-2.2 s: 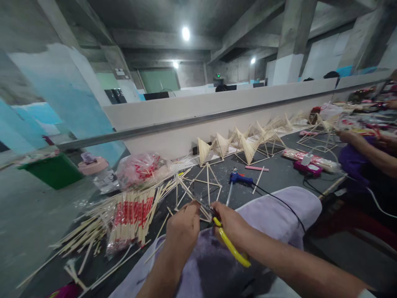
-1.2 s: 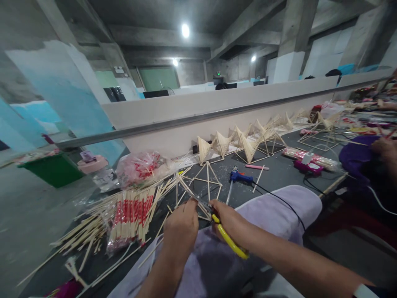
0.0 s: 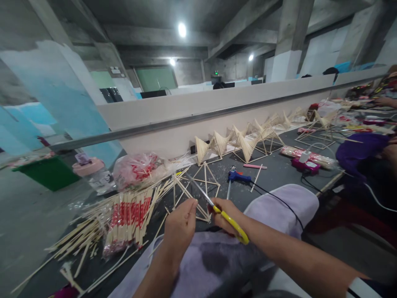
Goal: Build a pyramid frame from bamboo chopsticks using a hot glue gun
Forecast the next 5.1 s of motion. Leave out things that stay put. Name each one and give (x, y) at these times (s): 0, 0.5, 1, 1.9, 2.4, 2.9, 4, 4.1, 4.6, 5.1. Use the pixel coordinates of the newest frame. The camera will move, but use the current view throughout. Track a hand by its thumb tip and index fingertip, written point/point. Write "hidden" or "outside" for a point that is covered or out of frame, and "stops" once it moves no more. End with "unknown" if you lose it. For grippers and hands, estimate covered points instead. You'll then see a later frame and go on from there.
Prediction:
yellow-handled scissors: (220, 212) (212, 219) (258, 211) (258, 192) (226, 166) hidden (222, 169) stops
bamboo chopstick: (171, 199) (159, 192) (167, 185) (176, 178) (176, 181) (174, 183) (166, 187) (162, 189) (169, 201) (166, 203)
left hand: (196, 207)/(199, 206) (167, 197)/(167, 194) (169, 193)/(170, 188) (175, 194)/(174, 181) (176, 196)/(177, 182) (178, 197)/(179, 184) (169, 193)/(170, 190) (166, 193)/(167, 190) (172, 191)/(170, 192) (165, 191)/(165, 193)
right hand: (218, 220)/(212, 217) (209, 219)/(207, 217) (252, 219)/(248, 207) (255, 198)/(252, 187) (228, 166)/(219, 163) unknown

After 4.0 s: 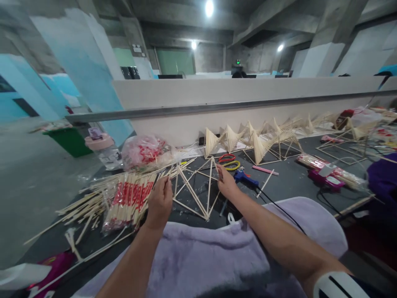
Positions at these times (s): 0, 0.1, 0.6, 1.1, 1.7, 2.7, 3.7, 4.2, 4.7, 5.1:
blue hot glue gun: (244, 178) (244, 178) (244, 178) (244, 178) (244, 178) (242, 175) (256, 172) (223, 201) (225, 204) (225, 206)
bamboo chopstick: (168, 175) (164, 177) (169, 191) (166, 192) (174, 184) (177, 183) (178, 183) (177, 183) (173, 181) (173, 181)
left hand: (170, 183)/(171, 180) (167, 182)/(169, 179) (173, 181)/(172, 181) (166, 180)/(167, 181) (176, 183)/(175, 180) (185, 190)/(188, 191) (185, 189)/(188, 188) (182, 187)/(184, 185) (180, 186)/(180, 182) (181, 186)/(180, 181)
right hand: (220, 181)/(214, 166) (221, 183)/(215, 167) (220, 185)/(212, 169) (222, 181)/(217, 167) (209, 205)/(204, 203) (248, 183)/(246, 172) (249, 186)/(243, 180) (216, 204)/(214, 203) (219, 217)/(222, 216) (218, 217)/(221, 214)

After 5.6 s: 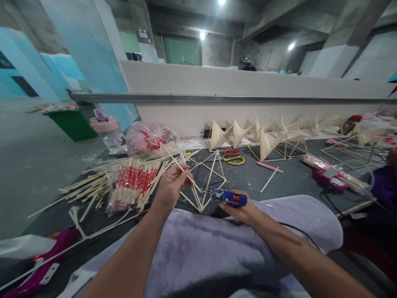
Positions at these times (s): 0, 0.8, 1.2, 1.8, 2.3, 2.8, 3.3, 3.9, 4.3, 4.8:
blue hot glue gun: (230, 197) (228, 196) (244, 184) (244, 184) (243, 183) (248, 171) (250, 172) stops
bamboo chopstick: (181, 167) (179, 167) (202, 197) (203, 204) (203, 204) (195, 180) (198, 179) (195, 176) stops
left hand: (188, 173)/(188, 168) (187, 173)/(187, 168) (206, 201)/(209, 199) (208, 207)/(212, 206) (208, 207)/(212, 205) (200, 186)/(203, 182) (205, 185)/(204, 179) (204, 188)/(200, 186) (204, 187)/(199, 187) (203, 188)/(196, 190)
right hand: (222, 206)/(229, 207) (224, 204)/(231, 206) (233, 190)/(236, 194) (234, 188)/(237, 193) (234, 188)/(238, 192) (240, 177)/(245, 174) unknown

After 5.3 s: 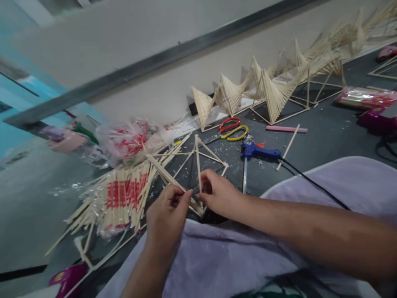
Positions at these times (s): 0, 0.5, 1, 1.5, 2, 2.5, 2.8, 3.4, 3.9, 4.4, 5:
left hand: (190, 194)/(185, 198) (186, 195)/(185, 190) (178, 193)/(167, 184) (183, 197)/(159, 171) (182, 194)/(160, 171) (182, 194)/(159, 170) (181, 194)/(160, 170) (182, 195)/(161, 170) (183, 194)/(161, 170) (180, 191)/(161, 170) (182, 191)/(176, 181)
right hand: (198, 196)/(197, 183) (170, 178)/(171, 175) (171, 177)/(171, 181) (170, 178)/(170, 181) (171, 176)/(170, 178) (171, 176)/(169, 179) (171, 178)/(168, 180) (169, 177)/(169, 180) (170, 181)/(170, 181) (170, 175)/(169, 178) (168, 174)/(169, 178)

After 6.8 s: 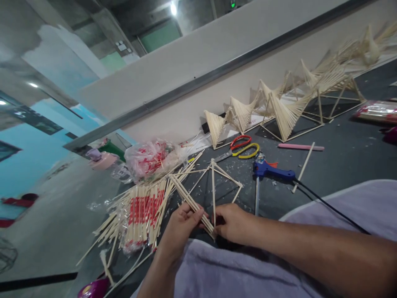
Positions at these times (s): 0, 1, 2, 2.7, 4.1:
left hand: (204, 211)/(203, 210) (185, 178)/(176, 169) (183, 181)/(182, 174) (183, 182)/(183, 178) (182, 183)/(183, 178)

